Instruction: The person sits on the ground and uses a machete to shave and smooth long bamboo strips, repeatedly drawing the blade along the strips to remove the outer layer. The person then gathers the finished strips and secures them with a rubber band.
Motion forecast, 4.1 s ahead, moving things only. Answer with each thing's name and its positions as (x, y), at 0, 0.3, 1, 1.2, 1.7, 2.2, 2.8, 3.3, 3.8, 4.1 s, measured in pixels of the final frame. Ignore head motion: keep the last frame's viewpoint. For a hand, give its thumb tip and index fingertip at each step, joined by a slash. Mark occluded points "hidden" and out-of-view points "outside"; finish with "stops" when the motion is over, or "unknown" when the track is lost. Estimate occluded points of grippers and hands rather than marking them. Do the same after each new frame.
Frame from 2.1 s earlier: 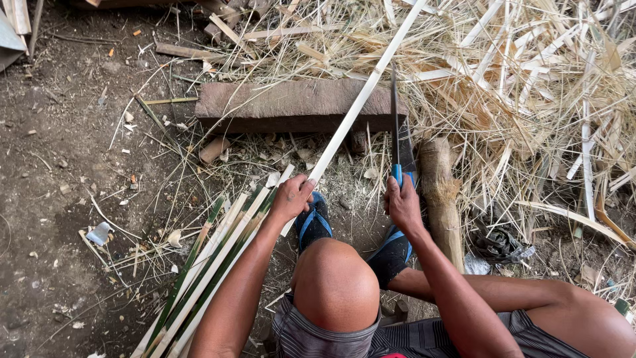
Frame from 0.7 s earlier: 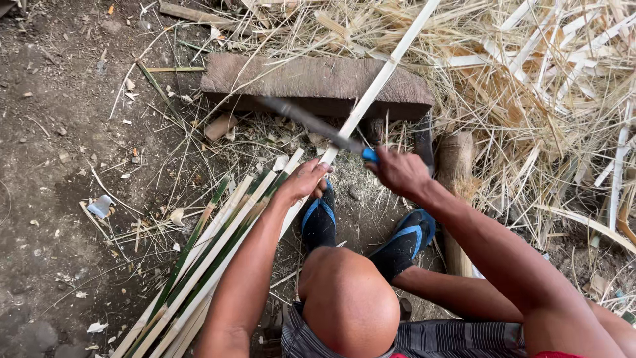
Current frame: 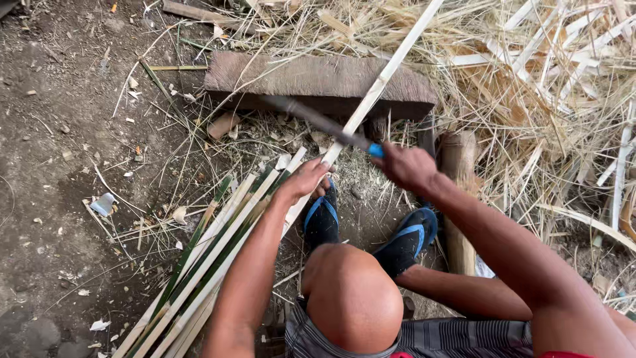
blue-handled machete: (330, 127) (320, 136) (380, 92) (311, 139) (328, 143) (371, 101) (337, 134) (322, 146) (328, 141) (378, 104)
long pale bamboo strip: (372, 96) (368, 99) (354, 114) (359, 109) (363, 110) (367, 114) (365, 113) (364, 112) (365, 113) (364, 122)
left hand: (320, 167)/(329, 173) (314, 184)/(317, 191) (295, 197)/(300, 210) (322, 162)/(326, 171) (327, 167)/(331, 173) (317, 176)/(323, 184) (296, 201)/(299, 208) (319, 168)/(319, 183) (319, 169)/(320, 183) (317, 168)/(319, 173)
right hand: (390, 148)/(398, 136) (389, 140)/(404, 137) (403, 125)/(421, 130) (358, 165)/(376, 156) (379, 153)/(398, 149) (411, 141)/(425, 140) (389, 153)/(407, 148) (377, 153)/(397, 151) (389, 151)/(403, 146) (401, 141)/(419, 147)

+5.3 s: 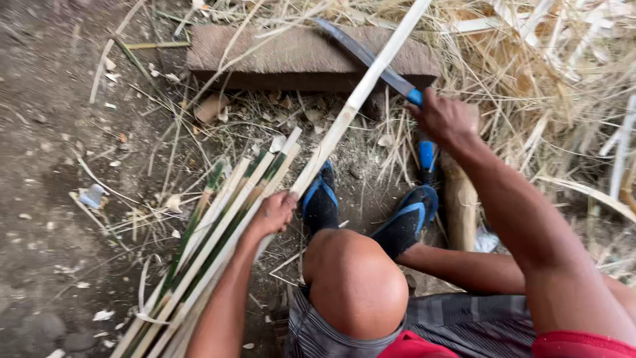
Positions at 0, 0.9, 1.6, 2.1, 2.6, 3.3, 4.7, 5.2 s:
blue-handled machete: (378, 67) (344, 108) (339, 132) (383, 76) (384, 66) (379, 68) (392, 69) (364, 97)
long pale bamboo strip: (352, 106) (352, 104) (355, 108) (351, 119) (347, 115) (347, 116) (346, 127) (340, 128)
left hand: (295, 197)/(292, 214) (295, 192)/(295, 209) (319, 164)/(321, 179) (298, 191)/(301, 210) (294, 188)/(299, 200) (296, 182)/(300, 201) (295, 190)/(294, 197) (311, 171)/(313, 170)
right hand: (413, 107)/(432, 109) (395, 125)/(409, 123) (392, 140)/(411, 135) (403, 124)/(419, 120) (414, 101)/(436, 105) (404, 110)/(425, 114) (416, 112)/(432, 115) (402, 124)/(422, 125)

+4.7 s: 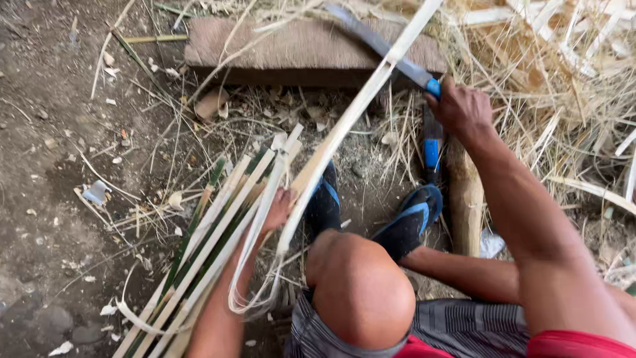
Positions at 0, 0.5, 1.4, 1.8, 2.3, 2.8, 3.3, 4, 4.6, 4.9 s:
blue-handled machete: (396, 58) (366, 88) (430, 50) (488, 42) (388, 106) (385, 113) (425, 115) (437, 108) (528, 79) (437, 85)
long pale bamboo strip: (348, 119) (342, 122) (312, 167) (298, 174) (326, 141) stops
long peeled bamboo shaving: (313, 184) (313, 184) (313, 184) (313, 184) (298, 116) (269, 111) (281, 102) (434, 83) (415, 75) (411, 71)
left hand: (295, 184)/(294, 190) (312, 164)/(314, 163) (291, 189)/(291, 203) (283, 187)/(286, 193) (267, 139)/(283, 151) (254, 124)/(264, 120) (223, 24)/(227, 15) (399, 83)/(382, 62) (386, 91)/(385, 88) (380, 92)/(383, 89)
right hand: (420, 103)/(437, 106) (406, 116)/(426, 116) (442, 94)/(459, 97) (467, 91)/(482, 107) (397, 147)/(409, 156) (395, 166)/(404, 175) (422, 162)/(410, 177) (427, 164)/(414, 178) (467, 171)/(464, 149) (446, 141)/(447, 144)

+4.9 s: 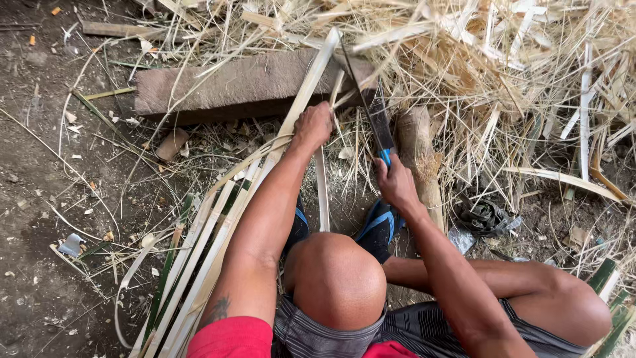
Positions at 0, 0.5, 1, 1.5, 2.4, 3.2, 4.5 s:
blue-handled machete: (366, 107) (373, 129) (368, 68) (440, 52) (368, 101) (396, 99) (323, 73)
long pale bamboo strip: (265, 169) (265, 169) (265, 169) (262, 187) (263, 169) (254, 178) (268, 196)
long peeled bamboo shaving: (338, 99) (342, 86) (393, 121) (404, 60) (377, 59) (482, 65) (482, 65)
left hand: (325, 118)/(328, 115) (318, 110)/(319, 111) (387, 110)/(390, 86) (252, 179)/(249, 178) (314, 120)/(315, 123) (259, 182)/(245, 171) (268, 196)/(266, 192)
right hand: (383, 157)/(387, 159) (374, 166)/(379, 167) (341, 142)/(344, 145) (416, 74)/(411, 84) (376, 157)/(378, 158) (395, 141)/(395, 151) (351, 116)/(369, 120)

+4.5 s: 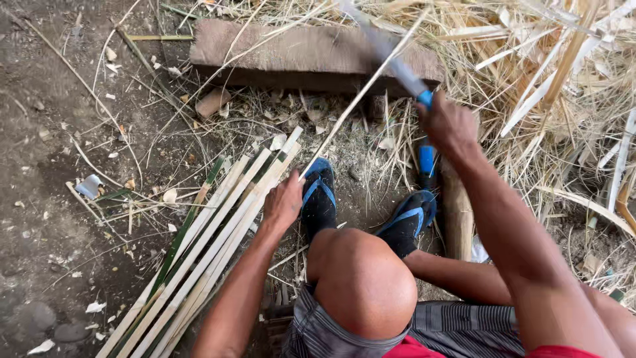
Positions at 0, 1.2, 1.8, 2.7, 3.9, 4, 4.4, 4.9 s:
blue-handled machete: (393, 60) (341, 108) (418, 63) (322, 158) (455, 56) (380, 86) (456, 52) (389, 87)
long pale bamboo strip: (300, 179) (300, 170) (295, 181) (297, 177) (280, 186) (280, 174) (282, 180) (288, 192)
left hand: (302, 179)/(299, 174) (304, 170)/(304, 174) (295, 186)/(291, 179) (298, 184)/(291, 174) (287, 186)/(281, 184) (286, 185)/(282, 186) (287, 185)/(283, 184) (288, 197)/(282, 185)
right hand: (412, 112)/(428, 119) (398, 138)/(411, 141) (420, 110)/(433, 118) (371, 172)/(383, 177) (445, 106)/(458, 116) (405, 137)/(419, 139) (444, 100)/(450, 112) (406, 141)/(419, 140)

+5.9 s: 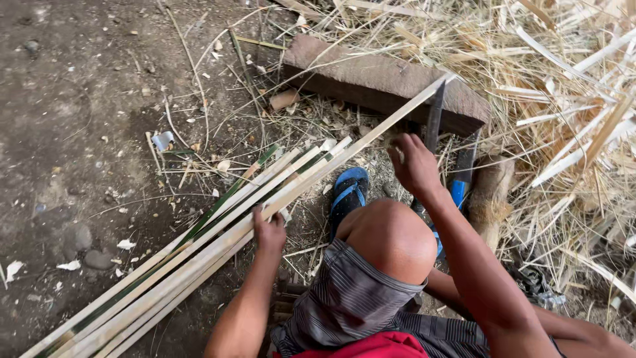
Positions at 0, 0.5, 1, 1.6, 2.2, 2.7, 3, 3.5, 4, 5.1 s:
blue-handled machete: (430, 144) (430, 144) (430, 144) (430, 144) (430, 144) (430, 144) (430, 144) (430, 144) (430, 144) (429, 161)
long pale bamboo strip: (263, 211) (284, 182) (282, 164) (315, 179) (316, 179) (323, 21) outside (278, 25) (498, 12) (453, 100)
left hand: (257, 203)/(265, 200) (282, 184)/(288, 176) (354, 150)/(352, 117) (407, 157)/(394, 115) (345, 178)/(345, 150) (476, 79)/(431, 6) outside (403, 81)/(393, 65) (523, 118)/(512, 114) (385, 156)/(386, 166)
right hand: (388, 153)/(395, 145) (331, 166)/(331, 133) (420, 112)/(430, 83) (463, 105)/(474, 67) (444, 108)/(440, 98) (531, 50)/(527, 38) (517, 131)/(596, 83) (456, 164)/(464, 164) (491, 192)/(489, 202) (416, 198)/(426, 202)

